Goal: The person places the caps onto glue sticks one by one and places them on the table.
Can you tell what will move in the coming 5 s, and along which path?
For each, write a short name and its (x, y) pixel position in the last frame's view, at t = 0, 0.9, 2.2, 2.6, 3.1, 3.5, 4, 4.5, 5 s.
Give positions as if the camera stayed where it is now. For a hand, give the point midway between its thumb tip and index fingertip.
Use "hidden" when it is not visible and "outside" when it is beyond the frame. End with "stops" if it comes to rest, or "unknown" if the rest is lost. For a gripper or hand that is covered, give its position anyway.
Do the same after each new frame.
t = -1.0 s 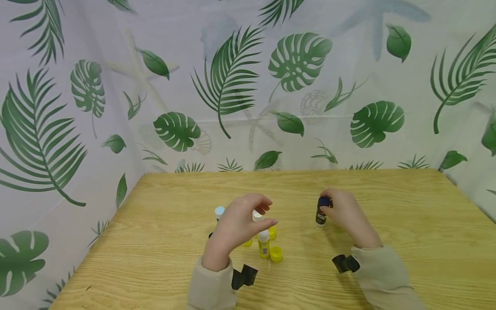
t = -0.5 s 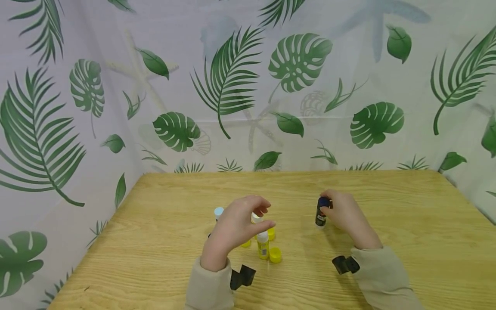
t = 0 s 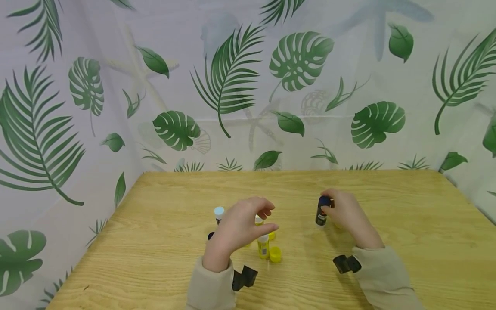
yellow glue stick: (263, 246) (263, 246) (264, 244) (264, 244) (264, 243) (263, 243) (264, 243) (263, 236) (268, 231)
left hand: (281, 214) (282, 216) (272, 224) (271, 228) (271, 234) (270, 234) (269, 235) (268, 231) (270, 229)
right hand: (322, 196) (323, 195) (323, 202) (320, 205) (316, 207) stops

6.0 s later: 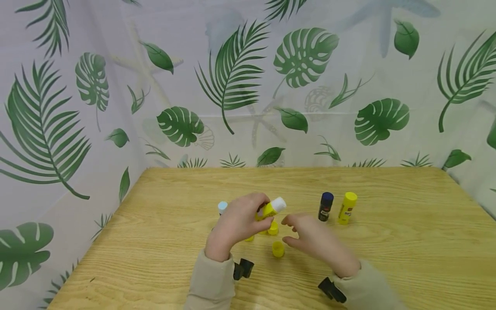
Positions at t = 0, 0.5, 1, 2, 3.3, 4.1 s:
right hand: (287, 226) (278, 232) (278, 239) (280, 243) (281, 244) (283, 236)

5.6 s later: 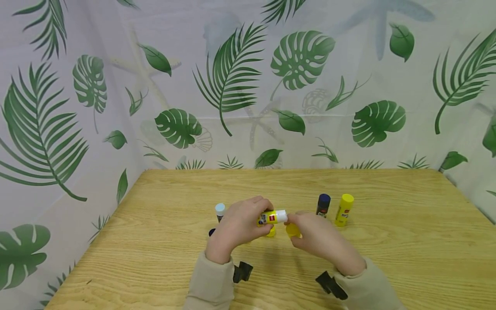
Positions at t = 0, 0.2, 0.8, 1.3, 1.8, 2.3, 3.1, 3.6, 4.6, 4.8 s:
yellow glue stick: (270, 218) (271, 218) (271, 220) (273, 221) (274, 222) (275, 222) (277, 224) (280, 226) (283, 216) (282, 215)
yellow glue stick cap: (293, 230) (294, 230) (297, 228) (298, 228) (298, 228) (299, 225) (298, 223) (298, 224) (300, 215) (299, 213)
left hand: (278, 214) (278, 215) (277, 217) (279, 218) (279, 219) (281, 219) (284, 220) (287, 221) (290, 213) (290, 211)
right hand: (293, 227) (294, 227) (294, 225) (295, 225) (296, 223) (297, 223) (298, 220) (297, 222) (305, 211) (304, 210)

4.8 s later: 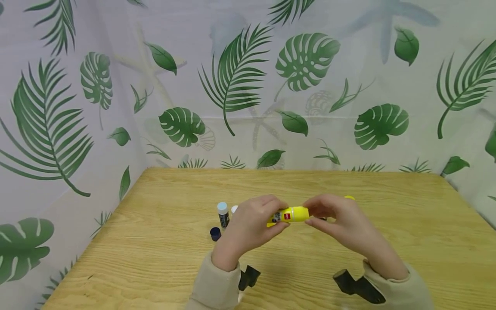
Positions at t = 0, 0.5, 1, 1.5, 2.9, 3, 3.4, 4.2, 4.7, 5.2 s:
yellow glue stick: (284, 215) (287, 214) (294, 201) (292, 202) (299, 207) (298, 209) (297, 214) stops
yellow glue stick cap: (301, 214) (304, 211) (312, 191) (302, 189) (302, 195) (301, 197) stops
left hand: (293, 211) (297, 211) (304, 198) (305, 197) (279, 204) (279, 205) (280, 205) (282, 208) stops
right hand: (307, 210) (308, 205) (314, 188) (303, 188) (303, 193) (302, 195) stops

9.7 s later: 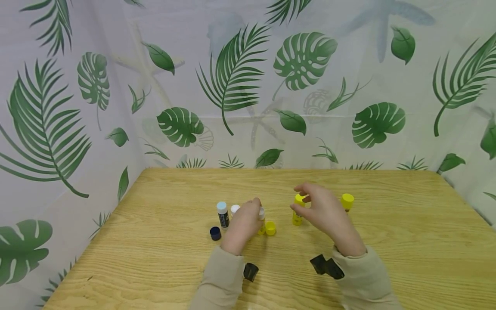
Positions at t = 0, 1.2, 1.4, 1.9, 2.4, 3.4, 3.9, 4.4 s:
yellow glue stick: (261, 220) (263, 197) (265, 197) (267, 200) (266, 201) (267, 202) (268, 202) (271, 205)
yellow glue stick cap: (270, 228) (270, 228) (270, 227) (270, 227) (271, 230) (282, 219) (292, 210) (290, 205)
left hand: (268, 210) (271, 195) (274, 195) (277, 195) (275, 197) (275, 199) (277, 199) (279, 202)
right hand: (297, 196) (276, 216) (271, 218) (271, 221) (274, 227) (283, 215) (291, 205) (290, 203)

